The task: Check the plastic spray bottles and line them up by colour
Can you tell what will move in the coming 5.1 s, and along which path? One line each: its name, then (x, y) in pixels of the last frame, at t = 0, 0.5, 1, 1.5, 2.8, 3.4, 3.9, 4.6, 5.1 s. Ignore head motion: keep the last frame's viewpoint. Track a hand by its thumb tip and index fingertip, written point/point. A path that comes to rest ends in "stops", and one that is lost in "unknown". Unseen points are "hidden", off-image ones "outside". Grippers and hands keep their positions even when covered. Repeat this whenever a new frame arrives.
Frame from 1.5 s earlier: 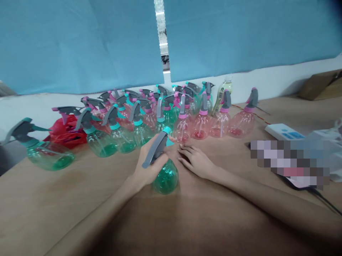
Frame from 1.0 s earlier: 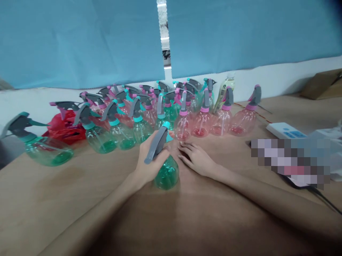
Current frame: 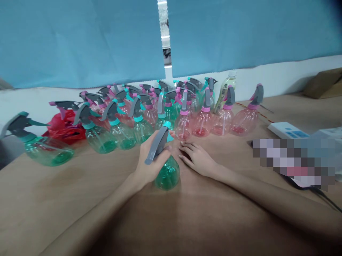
left hand: (171, 147)/(172, 137) (170, 148)/(172, 138) (169, 150)/(172, 147) (169, 150)/(173, 140) (170, 147)/(173, 136) (170, 148)/(173, 136) (170, 149)/(172, 138) (170, 150)/(173, 145) (172, 146)/(173, 134)

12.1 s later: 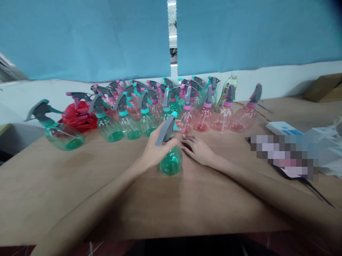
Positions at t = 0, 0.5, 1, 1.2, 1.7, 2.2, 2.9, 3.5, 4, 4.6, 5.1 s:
green spray bottle with grey and teal trigger: (170, 151) (170, 154) (159, 163) (123, 169) (79, 146) (86, 135) (86, 128) stops
green spray bottle with grey and teal trigger: (107, 123) (107, 123) (107, 123) (107, 123) (107, 123) (109, 129) (103, 137) (128, 177) (180, 159) (173, 148) (173, 150)
left hand: (176, 139)/(180, 122) (182, 153)/(174, 127) (167, 175)/(160, 153) (127, 178)/(121, 158) (84, 148)/(64, 137) (90, 137)/(80, 129) (85, 140)/(60, 126) (138, 155)/(135, 139) (185, 145)/(191, 132) (176, 135)/(182, 126) (177, 137)/(182, 131)
right hand: (182, 148)/(180, 142) (183, 149)/(182, 143) (179, 146)/(180, 145) (158, 141)/(160, 140) (93, 135)/(107, 120) (96, 133)/(114, 120) (89, 144)/(111, 127) (120, 193)/(131, 162) (196, 151)/(192, 150) (184, 155)/(180, 144) (184, 152)/(179, 144)

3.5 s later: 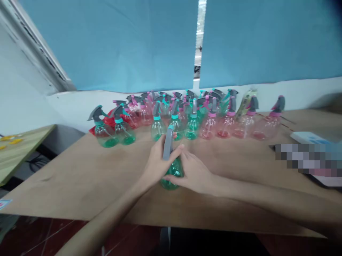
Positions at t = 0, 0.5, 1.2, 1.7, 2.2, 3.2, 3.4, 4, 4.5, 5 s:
green spray bottle with grey and teal trigger: (170, 166) (215, 154) (205, 146) (207, 146) (208, 146) (210, 147) (214, 149) (217, 151) stops
left hand: (182, 146)/(176, 134) (219, 142)/(224, 132) (208, 134)/(213, 127) (211, 136)/(214, 131) unknown
right hand: (165, 178)/(169, 155) (224, 151)/(219, 150) (210, 155)/(205, 145) (211, 153)/(204, 146) (211, 152)/(204, 147) stops

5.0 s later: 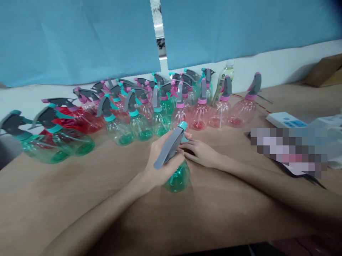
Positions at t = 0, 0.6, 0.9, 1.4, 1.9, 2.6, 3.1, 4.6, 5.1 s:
left hand: (182, 153)/(190, 137) (181, 154)/(185, 146) (180, 154)/(185, 151) (179, 151)/(187, 135) (180, 151)/(186, 135) (179, 151)/(186, 134) (179, 151)/(186, 135) (181, 151)/(186, 136) (180, 151)/(185, 142)

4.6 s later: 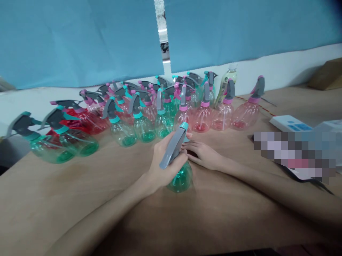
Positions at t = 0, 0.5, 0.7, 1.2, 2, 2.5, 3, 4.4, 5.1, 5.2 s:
green spray bottle with grey and teal trigger: (178, 167) (178, 168) (178, 169) (177, 169) (178, 166) (178, 165) (178, 165) (177, 169) (171, 162) (170, 163)
left hand: (185, 153)/(190, 138) (184, 153)/(189, 144) (184, 153)/(188, 147) (185, 154)/(188, 150) (183, 150)/(188, 138) (182, 150)/(189, 139) (184, 149)/(189, 136) (183, 153)/(187, 151) (174, 147)/(178, 128) (175, 147)/(178, 129)

